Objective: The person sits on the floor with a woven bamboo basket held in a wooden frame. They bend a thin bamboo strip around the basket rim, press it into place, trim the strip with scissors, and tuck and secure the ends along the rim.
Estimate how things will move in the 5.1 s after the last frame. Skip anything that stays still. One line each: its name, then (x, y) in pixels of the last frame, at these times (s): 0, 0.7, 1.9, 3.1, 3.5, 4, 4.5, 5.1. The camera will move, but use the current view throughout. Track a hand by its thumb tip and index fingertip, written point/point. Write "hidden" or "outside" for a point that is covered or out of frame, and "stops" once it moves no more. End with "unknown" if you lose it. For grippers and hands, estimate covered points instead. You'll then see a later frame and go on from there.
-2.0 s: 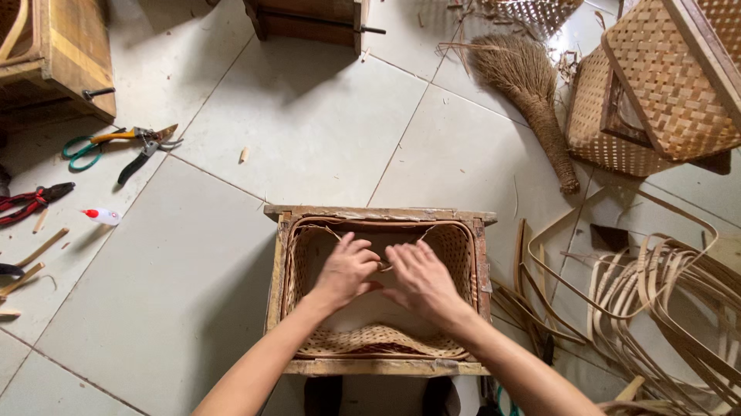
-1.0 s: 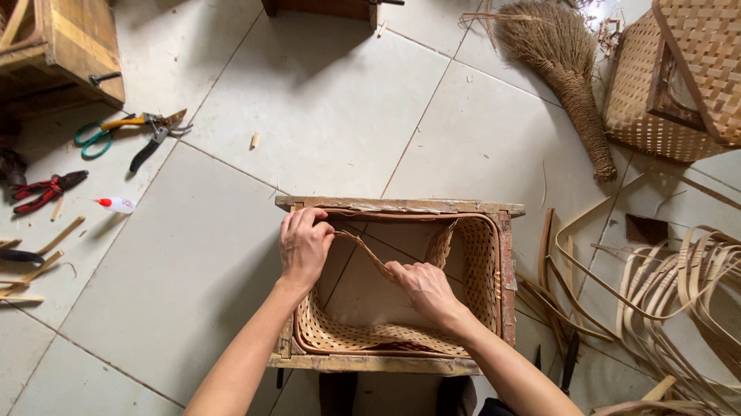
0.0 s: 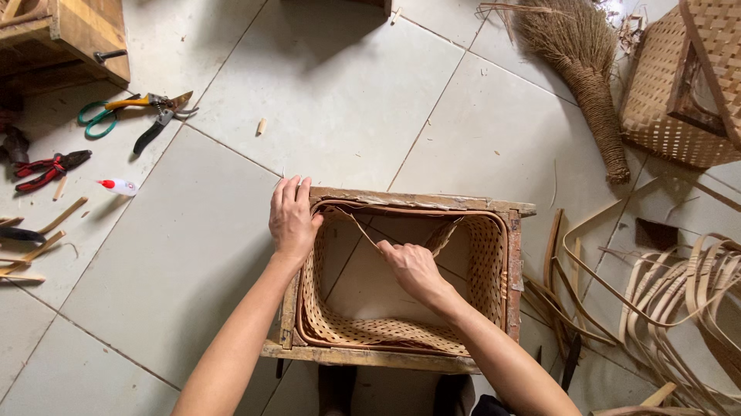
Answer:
left hand: (317, 219)/(305, 179) (330, 338)/(320, 303) (377, 328)/(385, 324) (399, 212)/(422, 181) (410, 247)/(419, 186) (410, 233)/(414, 189) (357, 220)/(341, 181) (313, 214)/(307, 211)
right hand: (396, 248)/(391, 249) (386, 309)/(380, 282) (474, 379)/(466, 351) (372, 250)/(374, 236) (331, 375)/(310, 317) (385, 245)/(376, 239) (379, 261)/(373, 255) (386, 212)/(391, 210)

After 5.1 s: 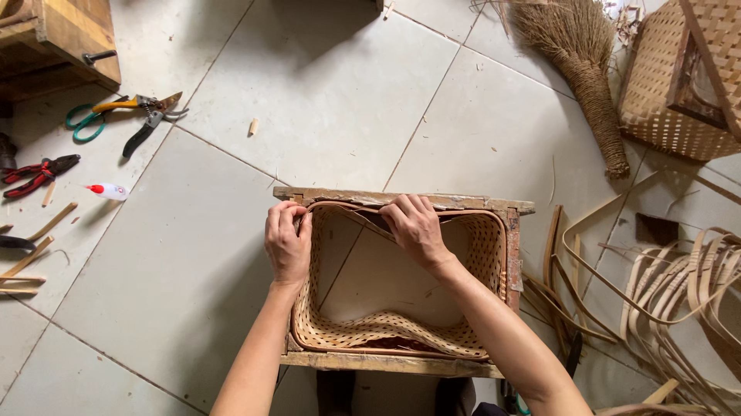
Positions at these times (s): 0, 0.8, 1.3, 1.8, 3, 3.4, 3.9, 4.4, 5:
rectangular bamboo strip hoop: (654, 245) (654, 245) (654, 245) (654, 245) (654, 245) (654, 245) (712, 244) (476, 261) (403, 279)
left hand: (308, 215)/(301, 213) (396, 338)/(397, 310) (414, 332)/(416, 312) (402, 213)/(408, 186) (375, 368)/(393, 342) (358, 373)/(381, 343) (384, 364)/(391, 310) (420, 323)/(441, 299) (404, 338)/(420, 336)
right hand: (382, 213)/(387, 210) (433, 268)/(432, 261) (479, 237)/(498, 201) (373, 236)/(363, 232) (370, 331)/(362, 321) (478, 255)/(471, 237) (616, 272)/(619, 262) (669, 338)/(611, 323) (459, 225)/(457, 222)

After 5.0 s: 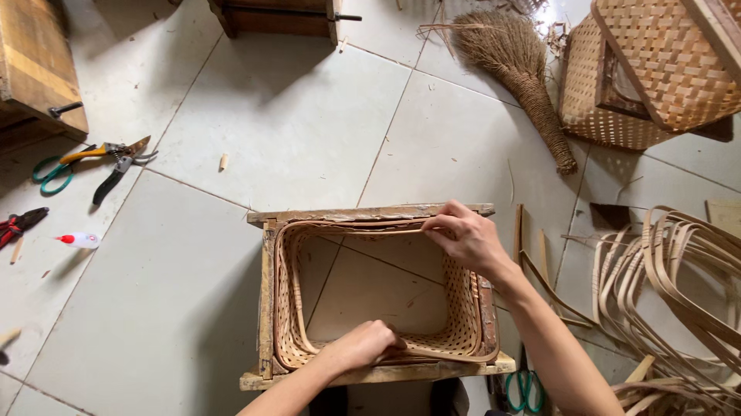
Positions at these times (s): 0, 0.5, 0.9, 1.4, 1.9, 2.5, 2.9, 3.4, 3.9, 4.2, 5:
thin bamboo sliver: hidden hidden hidden hidden hidden hidden hidden (352, 332) (346, 343) (391, 330) (525, 294)
left hand: (392, 350)/(408, 347) (377, 340)/(381, 335) (371, 330)/(376, 330) (361, 254)/(362, 241) (360, 255)/(363, 252) (356, 256)/(359, 258) (314, 349)/(314, 335) (322, 328)/(318, 324) (323, 329)/(316, 334) (318, 341)/(319, 338) (333, 240)/(367, 224)
right hand: (427, 233)/(426, 230) (447, 231)/(452, 227) (461, 243)/(454, 229) (467, 289)/(450, 260) (454, 290)/(451, 268) (379, 342)/(379, 338) (373, 338)/(377, 339) (369, 332)/(371, 317) (371, 332)/(375, 328) (382, 354)/(375, 352) (557, 313)/(547, 301)

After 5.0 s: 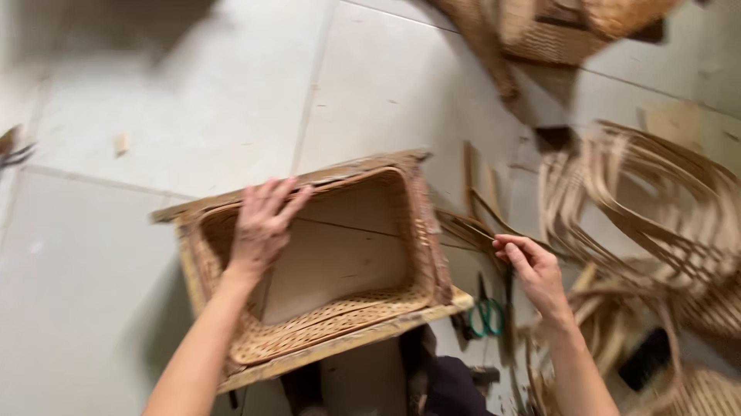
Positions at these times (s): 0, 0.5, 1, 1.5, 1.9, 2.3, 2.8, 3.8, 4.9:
green-handled scissors: (483, 312) (485, 310) (457, 232) (412, 179) (404, 175) (396, 174) (395, 174) (381, 179) (368, 181)
left hand: (273, 212)/(306, 188) (286, 216)/(309, 184) (292, 216)/(323, 190) (295, 223)/(327, 195) (297, 221)/(330, 198) (295, 225)/(327, 198) (295, 227)/(327, 197) (283, 219)/(307, 192) (290, 230)/(308, 197)
right hand: (508, 245)/(498, 234) (475, 320)/(491, 301) (449, 239)/(454, 220) (411, 197)/(421, 169) (409, 190)/(415, 161) (394, 182)/(397, 158) (395, 190)/(396, 162) (382, 185)/(387, 166) (372, 189)/(374, 169)

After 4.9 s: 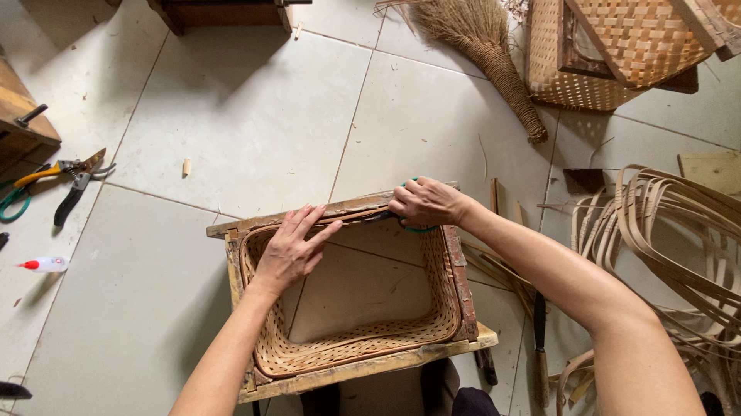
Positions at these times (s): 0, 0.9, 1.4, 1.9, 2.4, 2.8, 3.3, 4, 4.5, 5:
green-handled scissors: (398, 211) (396, 214) (395, 214) (382, 216) (384, 215) (385, 216) (380, 216) (370, 218) (369, 219) (362, 221)
left hand: (321, 254)/(341, 223) (302, 253)/(328, 226) (308, 254)/(330, 228) (310, 255)/(331, 227) (311, 253)/(330, 228) (297, 253)/(314, 227) (301, 251)/(315, 227) (301, 250)/(315, 226) (285, 246)/(299, 220) (284, 250)/(298, 226)
right hand: (400, 220)/(404, 201) (401, 215)/(406, 202) (402, 224)/(400, 199) (389, 223)/(384, 201) (388, 219)/(383, 204) (387, 216)/(390, 205) (385, 221)/(383, 202) (381, 210)/(380, 206) (373, 211)/(377, 205) (367, 212)/(370, 207)

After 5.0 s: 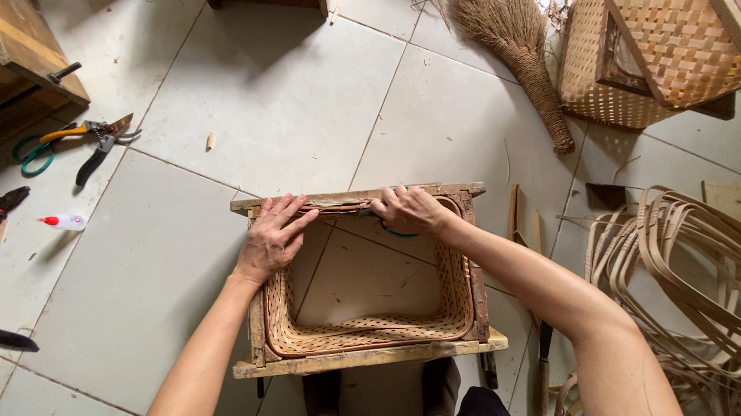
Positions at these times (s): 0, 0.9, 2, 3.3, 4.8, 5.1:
green-handled scissors: (379, 213) (366, 213) (352, 214) (343, 215) (341, 217) (364, 200)
left hand: (300, 233)/(317, 210) (302, 236)/(317, 214) (293, 228)/(305, 212) (248, 217)/(260, 210) (267, 214)/(268, 204) (264, 217)/(221, 205)
right hand: (384, 204)/(388, 199) (374, 204)/(376, 200) (362, 220)/(364, 198) (347, 210)/(352, 202) (349, 204)/(347, 196) (368, 202)/(374, 195)

